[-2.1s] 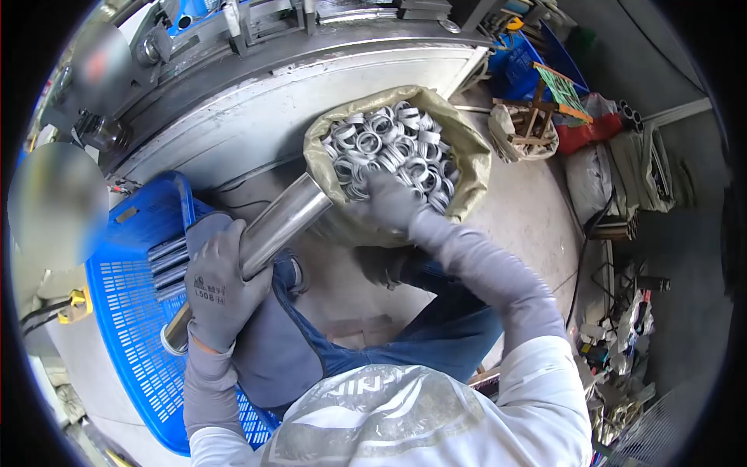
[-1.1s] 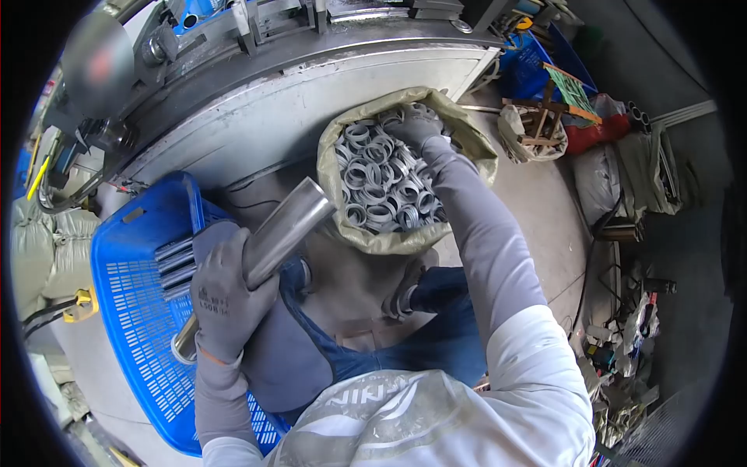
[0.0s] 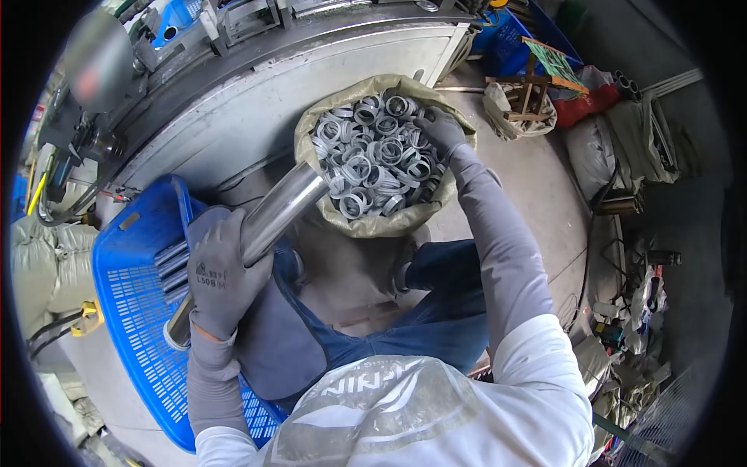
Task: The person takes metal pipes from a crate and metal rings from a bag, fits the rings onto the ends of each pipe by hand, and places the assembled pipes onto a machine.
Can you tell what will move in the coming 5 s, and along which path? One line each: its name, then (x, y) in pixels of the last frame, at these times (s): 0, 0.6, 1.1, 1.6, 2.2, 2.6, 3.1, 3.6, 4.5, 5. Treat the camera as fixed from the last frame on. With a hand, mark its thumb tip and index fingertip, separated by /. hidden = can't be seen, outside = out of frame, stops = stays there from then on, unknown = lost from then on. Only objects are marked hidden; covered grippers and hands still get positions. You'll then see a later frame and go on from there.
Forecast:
shiny steel pipe: (250, 241) (251, 244) (245, 251) (245, 250) (248, 251) (263, 261) (257, 263) (239, 270) stops
gray metal ring: (175, 337) (177, 338) (176, 345) (176, 344) (177, 340) (170, 332) (168, 325) (161, 351) (173, 346) (172, 349)
gray metal ring: hidden hidden hidden hidden (388, 185) (359, 209) (351, 217) (329, 207) (330, 197) (328, 200)
left hand: (264, 252)/(244, 211) (263, 253)/(244, 211) (262, 258)/(243, 219) (264, 255)/(245, 216) (266, 257)/(249, 216) (280, 271)/(265, 228) (279, 272)/(269, 230) (255, 280)/(242, 237) (252, 286)/(236, 243) (249, 288)/(231, 246)
right hand: (411, 118)/(425, 110) (362, 170)/(368, 148) (371, 213)/(354, 183) (378, 200)/(377, 167) (381, 190)/(375, 160) (348, 209)/(337, 187) (347, 199)/(328, 197) (378, 183)/(385, 159) (394, 167)/(400, 156) (376, 220)/(367, 186)

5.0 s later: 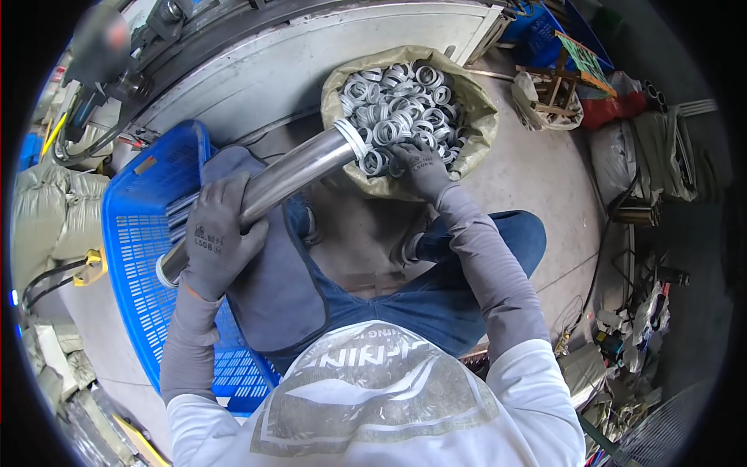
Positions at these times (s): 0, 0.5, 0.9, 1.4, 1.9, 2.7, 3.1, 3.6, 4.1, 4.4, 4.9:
shiny steel pipe: (254, 197) (257, 132) outside outside outside hidden hidden hidden hidden hidden hidden
shiny steel pipe: hidden hidden hidden hidden (192, 236) (228, 271) (180, 212) (276, 197) (282, 195) (271, 142) (274, 167)
gray metal ring: (166, 273) (142, 214) (171, 1) outside hidden hidden hidden hidden hidden hidden hidden
gray metal ring: (350, 139) (374, 87) outside outside hidden hidden hidden hidden hidden hidden hidden
gray metal ring: hidden (423, 131) (423, 119) (421, 141) (426, 142) (379, 148) (375, 148) (383, 170) (310, 192) (257, 212) (170, 252)
left hand: (257, 219)/(246, 173) (255, 160)/(253, 104) outside outside (177, 223)/(171, 214) (240, 255)/(240, 255) (193, 226)/(182, 218) (305, 210)/(300, 168) (318, 202)/(313, 159) (260, 172)/(258, 143) (279, 177)/(276, 125)
right hand: (395, 178)/(389, 143) (416, 139)/(413, 108) (432, 123)/(418, 94) (426, 124)/(419, 116) (419, 148)/(416, 127) (375, 131)/(371, 131) (389, 116)/(354, 128) (378, 152)/(362, 144) (377, 148)/(367, 141) (408, 130)/(402, 117) (384, 170)/(398, 143)

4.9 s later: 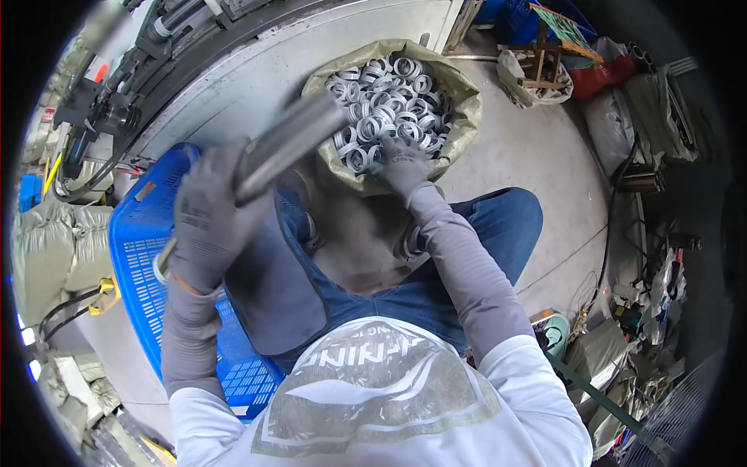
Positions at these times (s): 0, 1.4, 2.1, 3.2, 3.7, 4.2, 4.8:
shiny steel pipe: (247, 177) (254, 199) (241, 202) outside outside outside (182, 12)
gray metal ring: (162, 266) (167, 272) (166, 285) (134, 31) (160, 29) hidden hidden
gray metal ring: hidden (348, 151) (325, 134) outside outside hidden hidden
gray metal ring: hidden hidden hidden (419, 105) (412, 110) (364, 134) (321, 113)
left hand: (254, 186)/(243, 139) (285, 208)/(271, 161) (255, 212)/(239, 170) outside outside (348, 154)/(356, 86) (184, 165)/(173, 150)
right hand: (369, 166)/(380, 138) (343, 129)/(331, 124) (408, 166)/(407, 152) (403, 129)/(403, 99) (403, 121)/(403, 94) (364, 134)/(355, 111) (326, 95)/(315, 97)

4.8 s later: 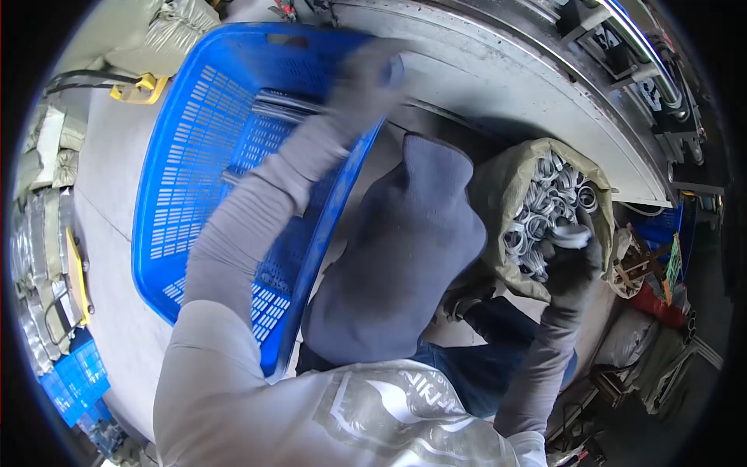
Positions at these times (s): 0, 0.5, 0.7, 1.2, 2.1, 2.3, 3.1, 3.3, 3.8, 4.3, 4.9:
shiny steel pipe: (254, 187) (261, 199) (269, 224) (425, 234) (485, 268) (556, 233) (483, 237) (482, 244) (489, 268) (486, 260) (443, 223)
gray metal ring: (571, 236) (570, 269) (562, 251) (552, 281) (554, 293) (539, 296) (391, 314) (393, 305) (381, 288) (377, 277) (344, 315)
gray metal ring: hidden hidden hidden hidden hidden hidden hidden (576, 294) (570, 311) (563, 303) (573, 263)
left hand: (418, 100)/(422, 67) (289, 199)/(287, 196) (299, 212)/(297, 211) (478, 286)/(519, 257) (519, 316)/(555, 299) (507, 296)/(519, 258) (505, 281)/(539, 253) (504, 286)/(538, 258) (494, 296)/(530, 271) (494, 288)/(530, 258) (459, 277)/(503, 236)
right hand: (594, 242)/(576, 212) (564, 267)/(566, 252) (577, 249)/(570, 230) (544, 276)/(557, 252) (566, 283)/(565, 270) (592, 283)/(587, 269) (577, 267)/(576, 257) (584, 292)/(586, 273) (578, 303)/(584, 282) (586, 291)/(568, 272) (519, 275)/(521, 259)

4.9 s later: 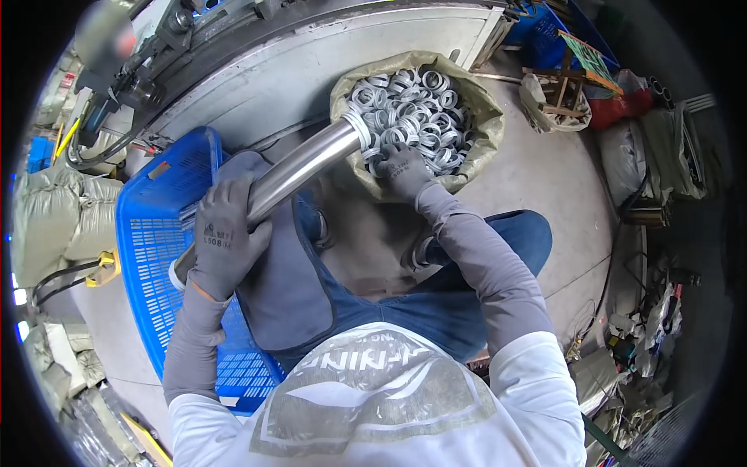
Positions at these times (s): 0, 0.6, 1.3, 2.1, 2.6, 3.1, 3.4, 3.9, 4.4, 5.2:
shiny steel pipe: (259, 198) outside hidden hidden hidden hidden hidden hidden hidden hidden
shiny steel pipe: hidden hidden hidden (210, 218) (248, 277) (236, 282) (209, 216) (297, 199) (294, 198) (241, 100)
shiny steel pipe: hidden hidden hidden (177, 191) (212, 251) (231, 311) stops
gray metal ring: (179, 276) (180, 5) hidden hidden hidden hidden hidden hidden hidden hidden
gray metal ring: (357, 131) outside hidden hidden hidden hidden hidden hidden hidden hidden
gray metal ring: hidden (434, 114) (444, 132) (394, 129) (375, 147) (388, 155) (379, 158) (406, 168) hidden hidden
left hand: (261, 219)/(250, 172) outside (201, 109)/(196, 94) (233, 205)/(223, 195) (260, 254)/(241, 251) (240, 277)/(228, 275) (218, 229)/(196, 195) (309, 217)/(300, 180) (310, 213)/(301, 181) (249, 128)/(236, 90)
right hand: (379, 184)/(372, 171) (444, 116)/(432, 93) (442, 118)/(434, 107) (393, 115)/(395, 110) (365, 158)/(369, 131) (400, 134)/(379, 136) (374, 158)/(373, 135) (395, 158)/(381, 146) (396, 144)/(379, 142) (396, 160)/(389, 130)

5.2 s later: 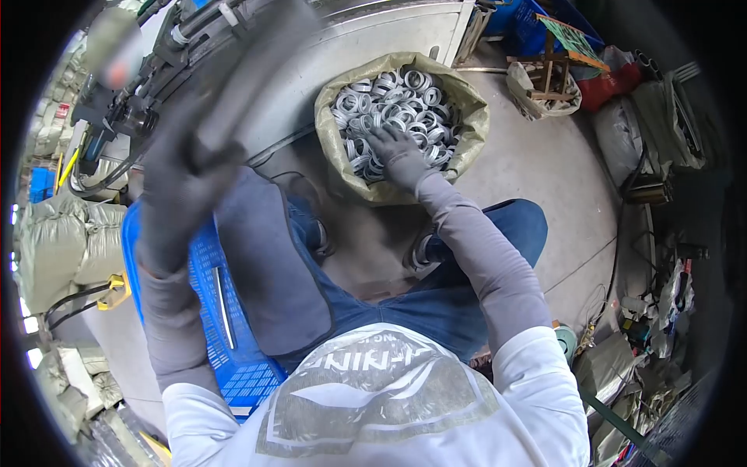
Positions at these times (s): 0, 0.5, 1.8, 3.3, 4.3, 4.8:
shiny steel pipe: (216, 123) (273, 203) (271, 205) outside hidden hidden
shiny steel pipe: (224, 308) hidden hidden hidden (225, 303) (274, 277)
gray metal ring: hidden (378, 140) (358, 151) hidden hidden hidden
gray metal ring: hidden hidden hidden (416, 125) (388, 137) (364, 158)
left hand: (226, 146)/(212, 114) (285, 215)/(277, 176) (284, 215)/(274, 175) (184, 234)/(177, 220) (225, 329)/(215, 329) (270, 290)/(264, 289)
right hand: (381, 162)/(372, 133) (371, 144)/(364, 130) (398, 160)/(408, 148) (415, 126)/(414, 116) (384, 151)/(389, 136) (358, 171)/(354, 147)

